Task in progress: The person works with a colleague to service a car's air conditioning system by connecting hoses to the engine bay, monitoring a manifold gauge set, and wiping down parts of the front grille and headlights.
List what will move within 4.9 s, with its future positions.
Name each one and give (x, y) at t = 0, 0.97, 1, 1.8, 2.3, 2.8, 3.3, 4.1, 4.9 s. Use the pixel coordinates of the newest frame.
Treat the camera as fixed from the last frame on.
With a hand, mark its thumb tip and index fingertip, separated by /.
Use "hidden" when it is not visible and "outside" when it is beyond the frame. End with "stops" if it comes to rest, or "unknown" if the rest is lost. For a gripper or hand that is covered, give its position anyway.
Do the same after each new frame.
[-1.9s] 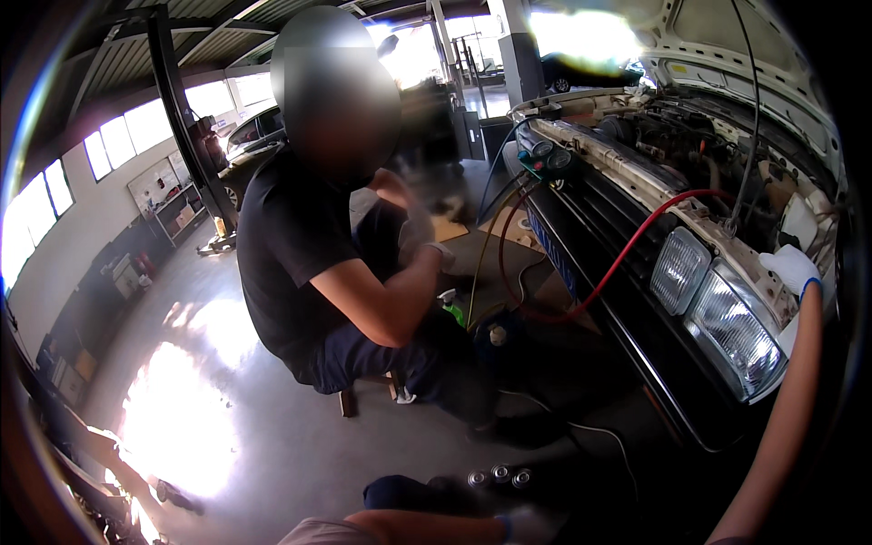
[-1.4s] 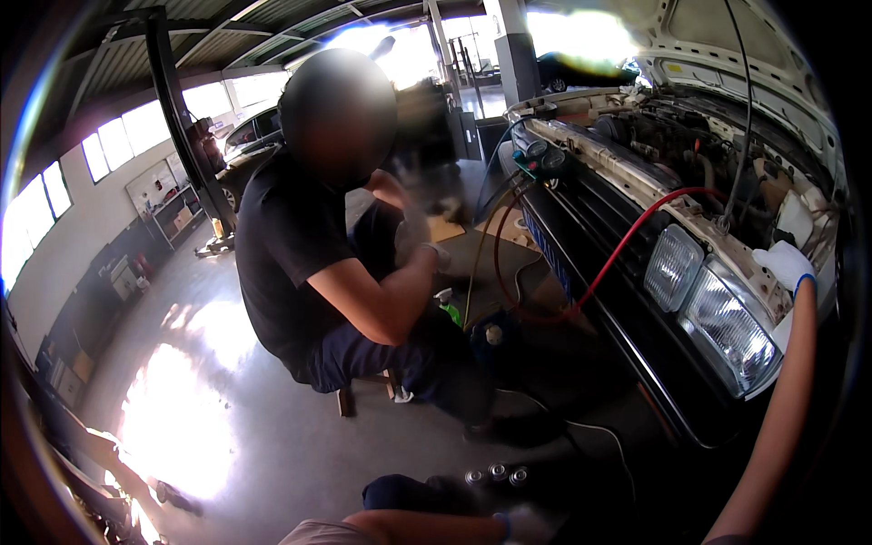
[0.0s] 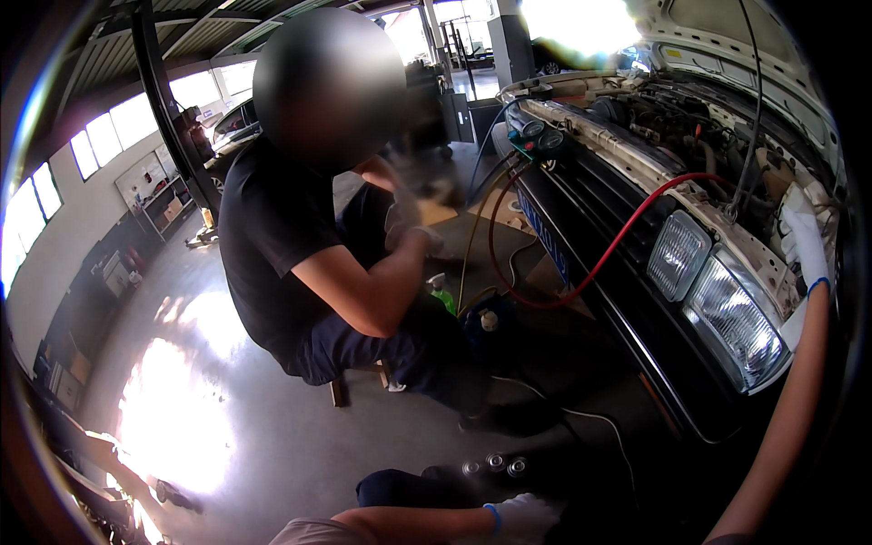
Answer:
left hand: (535, 539)/(536, 531) (529, 540)/(527, 534) (528, 540)/(526, 535) (522, 544)/(523, 535) (525, 539)/(525, 532) (525, 540)/(524, 533) outside/(523, 536) stops
right hand: (786, 209)/(786, 233) (770, 239)/(781, 248) (770, 239)/(781, 248) (769, 241)/(782, 248) (775, 227)/(784, 239) (768, 244)/(781, 256) (780, 226)/(790, 231) (771, 241)/(782, 248) (772, 248)/(784, 249)

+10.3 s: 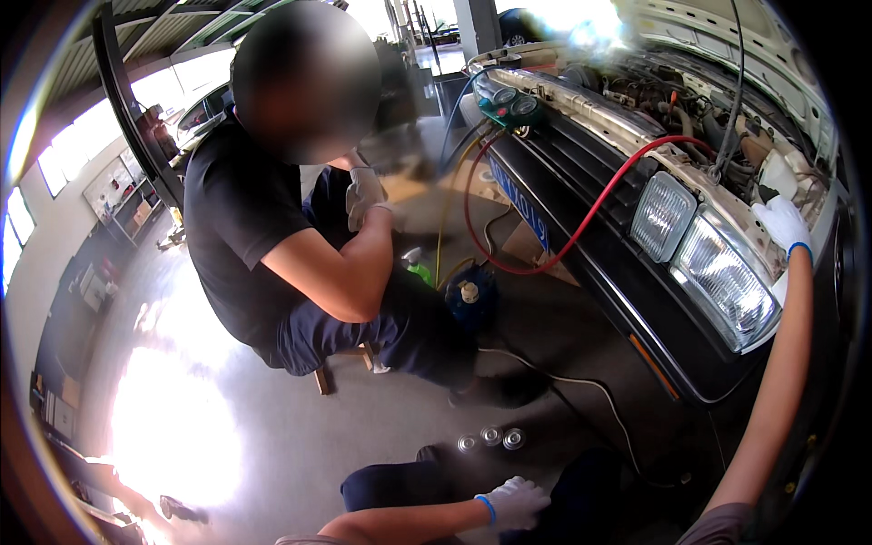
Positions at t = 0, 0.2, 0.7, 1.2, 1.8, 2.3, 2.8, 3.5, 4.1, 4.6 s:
left hand: (529, 524)/(539, 505) (528, 524)/(538, 505) (530, 522)/(536, 506) (530, 516)/(532, 502) (520, 492)/(523, 474) (513, 494)/(516, 476) (513, 492)/(515, 473) (517, 491)/(520, 473) stops
right hand: (759, 207)/(771, 214) (759, 206)/(774, 212) (755, 206)/(773, 210) (752, 204)/(770, 211) (762, 191)/(771, 199) (757, 196)/(769, 200) (756, 196)/(768, 201) (755, 193)/(767, 201) (756, 190)/(766, 202) (759, 178)/(767, 191)

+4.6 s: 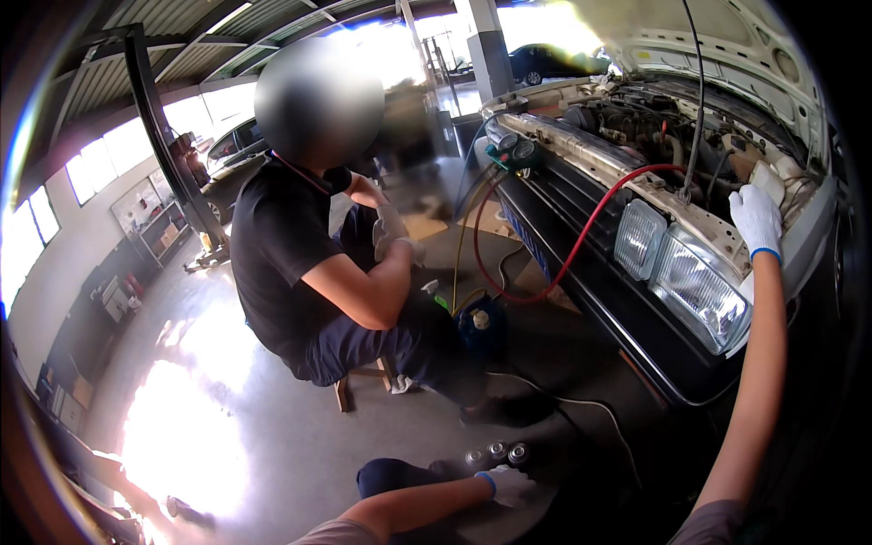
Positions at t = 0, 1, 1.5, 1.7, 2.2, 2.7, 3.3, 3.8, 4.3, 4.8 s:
left hand: (522, 506)/(525, 489) (536, 507)/(541, 493) (539, 508)/(536, 495) (538, 511)/(534, 498) (524, 514)/(527, 497) stops
right hand: (736, 191)/(746, 203) (780, 211)/(787, 212) unknown

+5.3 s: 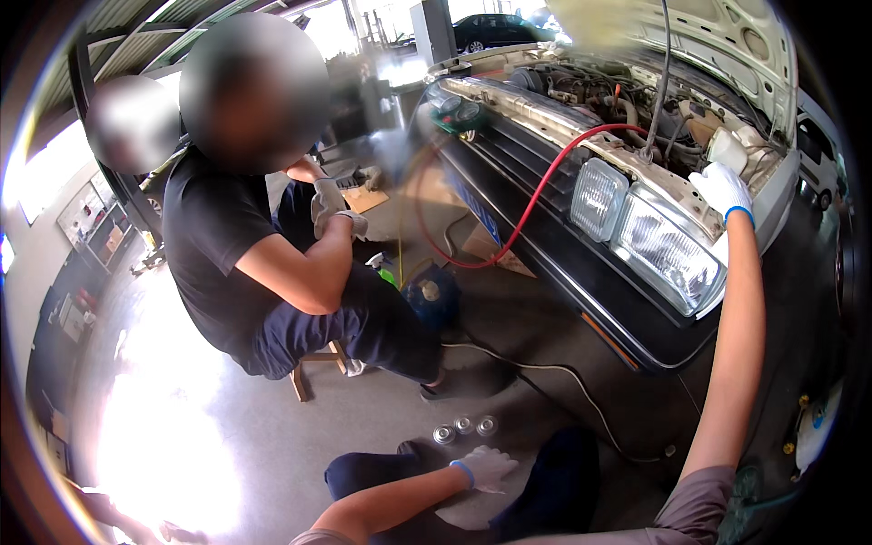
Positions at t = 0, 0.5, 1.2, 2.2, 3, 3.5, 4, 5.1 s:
right hand: (696, 176)/(709, 183) (696, 176)/(709, 184) (696, 175)/(709, 183) (696, 176)/(709, 184) (696, 177)/(709, 182) (696, 177)/(708, 178) (696, 177)/(708, 178) (681, 173)/(692, 172)

